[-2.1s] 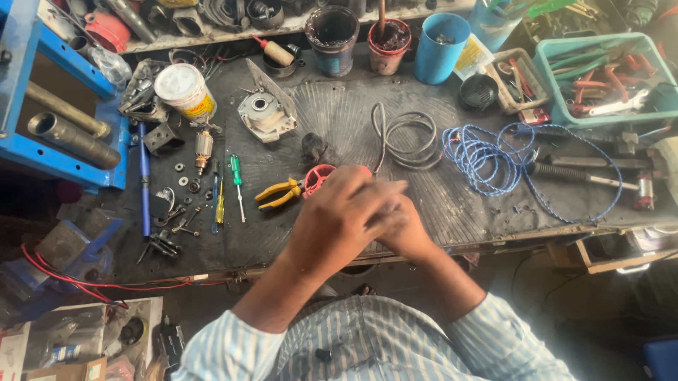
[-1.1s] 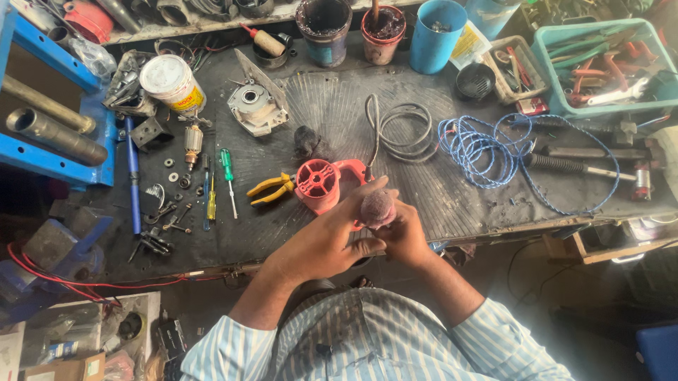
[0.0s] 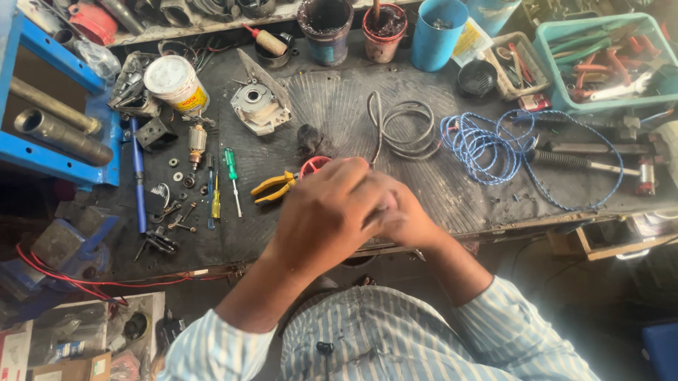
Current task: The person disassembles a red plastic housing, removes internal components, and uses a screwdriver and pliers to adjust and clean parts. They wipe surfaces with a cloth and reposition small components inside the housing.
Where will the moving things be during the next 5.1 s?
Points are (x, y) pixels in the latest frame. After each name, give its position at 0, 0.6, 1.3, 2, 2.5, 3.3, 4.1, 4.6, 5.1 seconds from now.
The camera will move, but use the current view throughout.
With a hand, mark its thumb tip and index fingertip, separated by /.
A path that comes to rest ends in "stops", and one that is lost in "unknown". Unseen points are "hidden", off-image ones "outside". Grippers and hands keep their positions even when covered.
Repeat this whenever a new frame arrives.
red plastic motor housing: (315, 167) (315, 167) (315, 167) (315, 167) (315, 167) (300, 171) stops
pink-handled screwdriver: (386, 203) (365, 197) (425, 180) (408, 198) (342, 189) (283, 176) (265, 173) (290, 169) (301, 170)
left hand: (405, 221)/(380, 190) (360, 223)/(365, 210) (365, 226)/(357, 221) (322, 233)/(325, 224) (318, 219)/(316, 215) (287, 180)/(292, 150) (290, 180)/(296, 150) stops
right hand: (363, 223)/(354, 193) (364, 217)/(356, 207) (385, 209)/(398, 170) (430, 188)/(409, 186) (346, 183)/(337, 185) (274, 167)/(283, 191) (259, 154)/(259, 177) (286, 161)/(286, 162) (317, 161)/(310, 162)

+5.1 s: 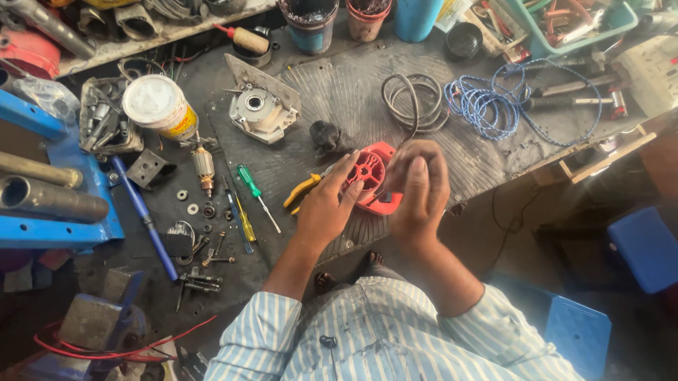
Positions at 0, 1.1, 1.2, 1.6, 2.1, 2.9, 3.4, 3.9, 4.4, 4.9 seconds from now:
red plastic motor housing: (370, 175) (361, 182) (361, 182) (361, 182) (361, 182) (428, 158) (421, 206) (428, 206) (383, 173) (383, 173)
pink-handled screwdriver: (405, 171) (406, 189) (399, 182) (415, 184) (396, 180) (422, 171) (419, 172) (417, 173) (415, 174) (401, 178)
left hand: (361, 184)/(354, 152) (315, 217)/(317, 211) (278, 241)/(284, 233) (247, 252)/(238, 248) (255, 223)/(240, 209) (416, 179)/(401, 167) (428, 191)/(432, 174) (444, 205)/(445, 177) (433, 170)/(421, 154) (405, 166)/(385, 169)
right hand: (427, 159)/(410, 162) (414, 188)/(397, 198) (422, 177)/(400, 171) (429, 176)/(410, 192) (417, 165)/(395, 193) (405, 218)/(403, 183) (390, 203)/(377, 161) (381, 214)/(357, 188) (387, 193)/(389, 189) (382, 199)/(386, 187)

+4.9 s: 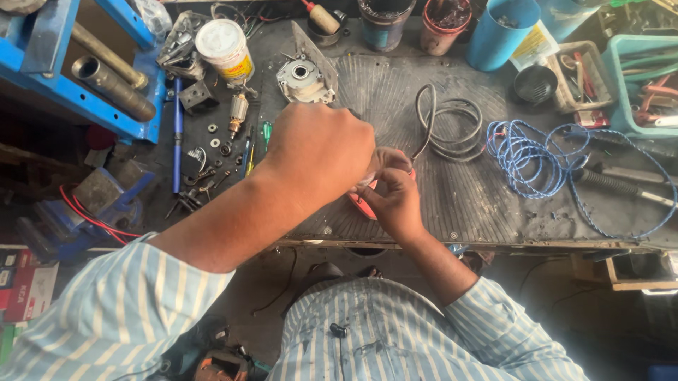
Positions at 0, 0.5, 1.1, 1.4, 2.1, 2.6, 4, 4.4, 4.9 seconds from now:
red plastic motor housing: (366, 201) (366, 201) (366, 201) (366, 201) (366, 201) (366, 201) (366, 201) (366, 201) (398, 178)
pink-handled screwdriver: (369, 171) (369, 164) (371, 161) (388, 164) (367, 163) (386, 166) (469, 186) (457, 153) (420, 75)
left hand: (363, 153)/(344, 149) (358, 201)/(360, 178) (360, 191)/(363, 179) (367, 190)/(363, 174) (367, 205)/(357, 195) (362, 199)/(352, 198) (232, 206)/(229, 200) (246, 175)/(247, 169) (422, 129)/(409, 135)
right hand: (353, 189)/(361, 179) (369, 188)/(361, 172) (365, 187)/(365, 179) (361, 187)/(364, 173) (359, 187)/(363, 174) (367, 184)/(366, 172) (451, 179)/(466, 186) (484, 141)/(471, 139) (421, 64)/(408, 67)

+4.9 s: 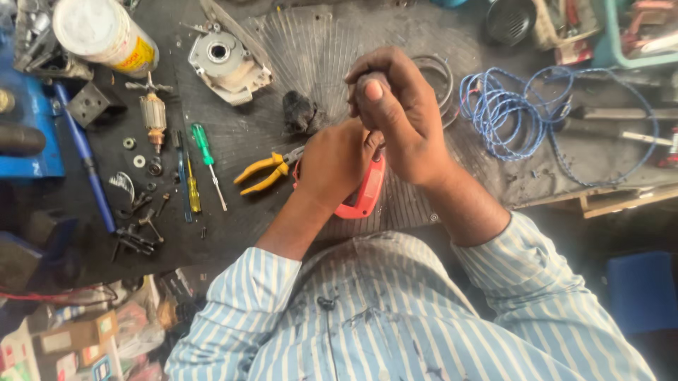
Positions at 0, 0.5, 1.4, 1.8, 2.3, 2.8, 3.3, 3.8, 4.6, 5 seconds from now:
red plastic motor housing: (366, 185) (368, 183) (368, 189) (366, 188) (370, 197) (406, 257) stops
pink-handled screwdriver: (373, 97) (384, 99) (401, 101) (398, 113) (409, 89) (419, 80) (418, 91) (393, 91) (383, 90) (391, 98)
left hand: (385, 135)/(371, 139) (388, 140)/(371, 147) (386, 146)/(383, 142) (382, 146)/(373, 149) (394, 145)/(380, 128) (434, 145)/(472, 109) (468, 112)/(447, 79) (457, 117)/(395, 94) (460, 120)/(402, 90) (455, 114)/(399, 97)
right hand: (372, 88)/(356, 81) (389, 92)/(384, 77) (428, 93)/(407, 94) (432, 100)/(414, 129) (470, 56)/(411, 102) (443, 59)/(399, 65) (392, 127)/(410, 91) (399, 151)/(407, 95) (381, 135)/(379, 127) (381, 145)/(381, 124)

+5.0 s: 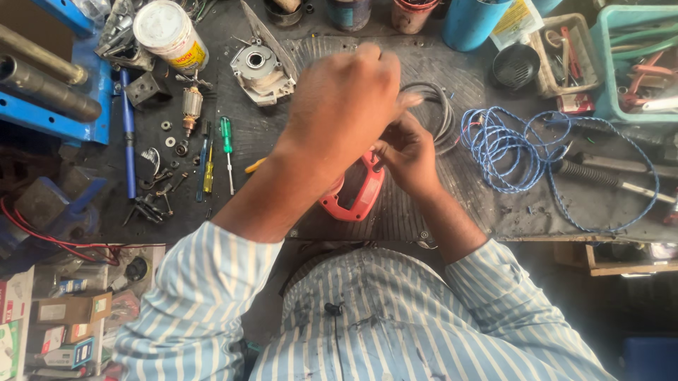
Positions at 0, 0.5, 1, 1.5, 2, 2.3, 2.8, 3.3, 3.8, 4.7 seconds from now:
red plastic motor housing: (350, 188) (350, 188) (352, 186) (356, 190) (356, 192) (352, 190) (332, 175) (332, 175) (332, 175) (330, 166)
pink-handled screwdriver: (392, 111) (401, 105) (403, 112) (397, 115) (406, 110) (421, 75) (325, 95) (308, 129) stops
coiled black power cord: (432, 115) (432, 115) (432, 115) (432, 115) (432, 115) (432, 115) (417, 130) (423, 124) (431, 116) (431, 116)
left hand: (423, 100)/(380, 83) (365, 125)/(372, 105) (381, 152)/(373, 134) (376, 144)/(373, 136) (376, 153)/(373, 139) (377, 137)/(367, 134) (304, 86)/(311, 92) (276, 200)/(282, 198) (245, 226)/(262, 225) (205, 219)/(203, 212)
right hand: (372, 140)/(374, 122) (387, 134)/(381, 130) (371, 141)/(376, 123) (371, 140)/(375, 127) (378, 135)/(372, 114) (391, 133)/(390, 122) (357, 161)/(368, 159) (356, 159)/(366, 157) (258, 207)/(248, 198) (307, 217)/(319, 198)

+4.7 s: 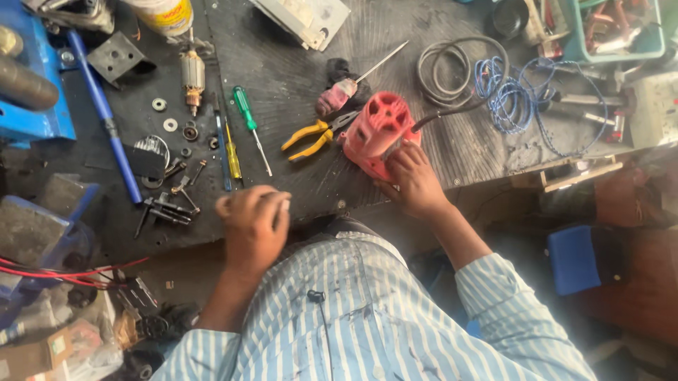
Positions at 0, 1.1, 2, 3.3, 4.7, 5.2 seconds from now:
red plastic motor housing: (381, 129) (454, 145) (474, 121) (460, 142) (451, 138) (451, 140)
red plastic handle cover: hidden hidden hidden (436, 110) (333, 110) (294, 49)
left hand: (285, 206)/(284, 198) (475, 130)/(512, 91) (459, 143)/(430, 120) (440, 115)/(418, 111) (301, 110)/(311, 110) (260, 67)/(271, 75)
right hand: (377, 183)/(386, 163) (478, 144)/(483, 131) (517, 125)/(528, 73) (450, 94)/(448, 88) (473, 107)/(465, 82) (477, 118)/(479, 86)

